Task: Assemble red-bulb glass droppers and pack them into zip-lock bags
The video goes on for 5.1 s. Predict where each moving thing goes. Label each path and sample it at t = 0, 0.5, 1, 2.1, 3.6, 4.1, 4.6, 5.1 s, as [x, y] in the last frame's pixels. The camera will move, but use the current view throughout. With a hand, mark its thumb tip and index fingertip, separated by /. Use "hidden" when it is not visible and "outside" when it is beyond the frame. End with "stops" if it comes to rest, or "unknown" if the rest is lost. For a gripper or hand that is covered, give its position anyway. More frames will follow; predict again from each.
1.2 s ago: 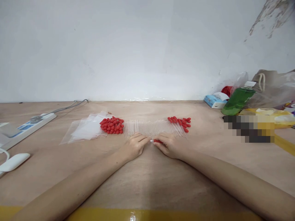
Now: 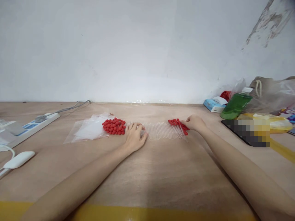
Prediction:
red rubber bulb: hidden [184, 122] [184, 117] [162, 137] [171, 127] [185, 123] hidden hidden
clear glass dropper tube: hidden hidden [143, 126] [152, 137] [157, 132] [189, 131] hidden hidden
red rubber bulb: hidden hidden hidden hidden [170, 134] [170, 134] [169, 132] [144, 132]
left hand: [147, 132]/[145, 130] [155, 126]/[149, 123] [152, 123]/[147, 123] [148, 140]/[154, 136] [149, 139]/[149, 126] [163, 137]/[163, 133] [171, 135]/[172, 133] [143, 133]/[145, 131]
right hand: [182, 121]/[188, 127] [184, 121]/[187, 124] [183, 117]/[184, 121] [162, 139]/[158, 137] [167, 128]/[166, 122] [180, 115]/[182, 120] [172, 126]/[174, 128] [169, 130]/[171, 130]

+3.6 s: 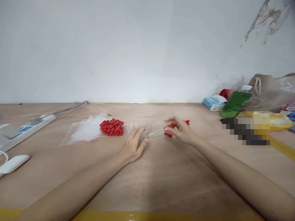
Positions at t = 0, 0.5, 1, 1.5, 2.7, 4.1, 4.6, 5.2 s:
red rubber bulb: [170, 127] [184, 122] hidden hidden hidden hidden hidden hidden
clear glass dropper tube: [155, 132] [188, 131] hidden hidden hidden hidden hidden hidden
red rubber bulb: [168, 134] [168, 134] [167, 132] [142, 133] [144, 137] [185, 122] hidden hidden
clear glass dropper tube: hidden hidden hidden [168, 129] [154, 139] [187, 130] hidden hidden
left hand: [147, 140]/[147, 127] [162, 137]/[161, 133] [170, 135]/[171, 133] [141, 134]/[144, 131] [145, 138]/[147, 139] [145, 138]/[146, 133] [153, 127]/[148, 126] [150, 123]/[147, 125]
right hand: [166, 128]/[164, 122] [179, 115]/[181, 119] [170, 126]/[173, 127] [168, 130]/[169, 129] [160, 140]/[157, 139] [185, 118]/[188, 125] [188, 119]/[187, 121] [191, 120]/[187, 122]

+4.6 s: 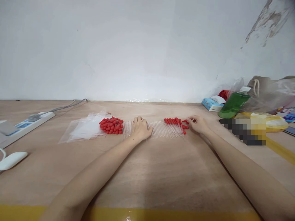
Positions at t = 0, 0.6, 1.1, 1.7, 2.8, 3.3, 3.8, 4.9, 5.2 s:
red rubber bulb: [187, 122] [188, 122] [187, 122] [159, 131] [158, 141] [156, 141] [181, 108] hidden hidden
clear glass dropper tube: hidden [141, 126] [137, 130] [145, 134] [148, 141] [147, 140] [178, 120] hidden hidden
red rubber bulb: hidden hidden hidden hidden hidden hidden hidden [185, 118] [172, 115]
left hand: [152, 127]/[147, 125] [149, 122]/[147, 124] [139, 129]/[139, 131] [142, 136]/[142, 136] [143, 140]/[149, 140] [146, 141]/[150, 140] [145, 135]/[146, 133] [148, 129]/[144, 131] [149, 128]/[143, 128]
right hand: [187, 119]/[186, 121] [190, 120]/[186, 122] [191, 122]/[188, 123] [163, 132]/[159, 130] [157, 142]/[154, 141] [153, 142]/[152, 141] [179, 103]/[178, 107] [183, 120]/[188, 123] [171, 116]/[175, 119]

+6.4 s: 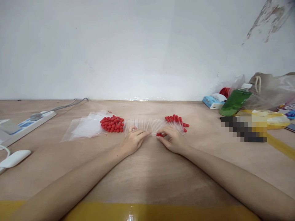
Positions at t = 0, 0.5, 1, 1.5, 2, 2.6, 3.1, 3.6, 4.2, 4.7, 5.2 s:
red rubber bulb: [160, 134] [160, 136] [159, 140] [175, 113] [177, 117] hidden hidden hidden hidden hidden hidden
clear glass dropper tube: [151, 134] [151, 136] [150, 139] [169, 123] [180, 126] hidden hidden hidden hidden hidden hidden
red rubber bulb: [186, 125] [186, 125] [186, 125] hidden hidden [185, 124] [188, 112] [160, 133] [158, 135] stops
clear glass dropper tube: hidden hidden hidden hidden hidden [141, 125] [148, 120] [146, 133] [149, 136] stops
left hand: [145, 135]/[151, 134] [144, 136]/[152, 135] [145, 138]/[153, 138] [147, 132]/[148, 123] [150, 135]/[149, 131] [150, 126]/[147, 125] [148, 121]/[146, 122] [144, 135]/[146, 134] [146, 137]/[148, 134] [145, 137]/[150, 135] [146, 138]/[151, 135]
right hand: [160, 137]/[158, 136] [159, 138]/[157, 138] [156, 141]/[155, 141] [171, 114]/[172, 112] [175, 113]/[178, 114] [184, 124]/[189, 127] [188, 113]/[187, 112] [160, 136]/[158, 135] [158, 137]/[155, 135] stops

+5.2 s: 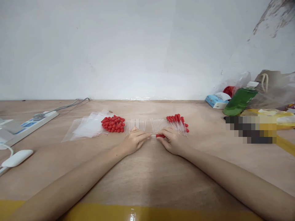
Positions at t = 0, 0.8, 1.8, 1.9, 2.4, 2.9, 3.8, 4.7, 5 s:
red rubber bulb: [160, 136] [158, 137] [187, 122] hidden hidden hidden hidden hidden hidden
clear glass dropper tube: [151, 136] [149, 137] [185, 128] hidden hidden hidden hidden hidden hidden
red rubber bulb: hidden hidden hidden hidden [188, 121] [188, 121] [158, 133] [157, 137] [157, 138]
clear glass dropper tube: hidden hidden hidden hidden [146, 125] [146, 125] [147, 132] [148, 137] [148, 137]
left hand: [147, 138]/[152, 135] [150, 139]/[154, 136] [147, 133]/[148, 130] [147, 130]/[146, 129] [153, 123]/[148, 123] [153, 122]/[147, 123] [142, 133]/[145, 132] [141, 136]/[148, 135] [143, 136]/[149, 136]
right hand: [159, 137]/[156, 137] [156, 139]/[152, 138] [187, 118]/[189, 119] [186, 122]/[188, 123] [186, 124]/[185, 125] [191, 121]/[190, 121] [158, 136]/[154, 134] [156, 139]/[153, 139] [155, 140]/[154, 139]

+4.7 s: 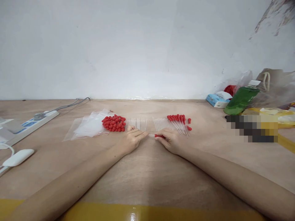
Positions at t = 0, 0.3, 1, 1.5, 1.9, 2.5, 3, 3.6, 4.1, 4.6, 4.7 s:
red rubber bulb: [159, 136] [158, 137] [168, 120] [194, 119] stops
clear glass dropper tube: [149, 136] [149, 136] [159, 128] [196, 127] [196, 128] stops
red rubber bulb: [189, 128] [189, 128] [189, 128] [189, 128] [189, 128] [188, 117] [165, 129] [164, 130] [163, 133] [163, 137] [162, 137]
clear glass dropper tube: hidden hidden hidden hidden hidden [138, 128] [142, 124] [149, 131] [153, 133] [152, 136] [152, 137]
left hand: [142, 135]/[149, 135] [144, 136]/[150, 135] [151, 140]/[156, 132] [149, 135]/[151, 133] [149, 134]/[150, 133] [145, 130]/[144, 127] [149, 121]/[145, 122] [147, 133]/[148, 131] [150, 135]/[153, 134] [148, 136]/[155, 136] [149, 136]/[155, 136]
right hand: [157, 138]/[154, 138] [157, 139]/[155, 138] [163, 122]/[163, 114] [191, 116]/[194, 116] [188, 127]/[193, 124] [189, 119]/[186, 117] [168, 132]/[164, 131] [163, 133]/[160, 130] [162, 136]/[157, 134] [161, 139]/[157, 137] [160, 140]/[156, 138]

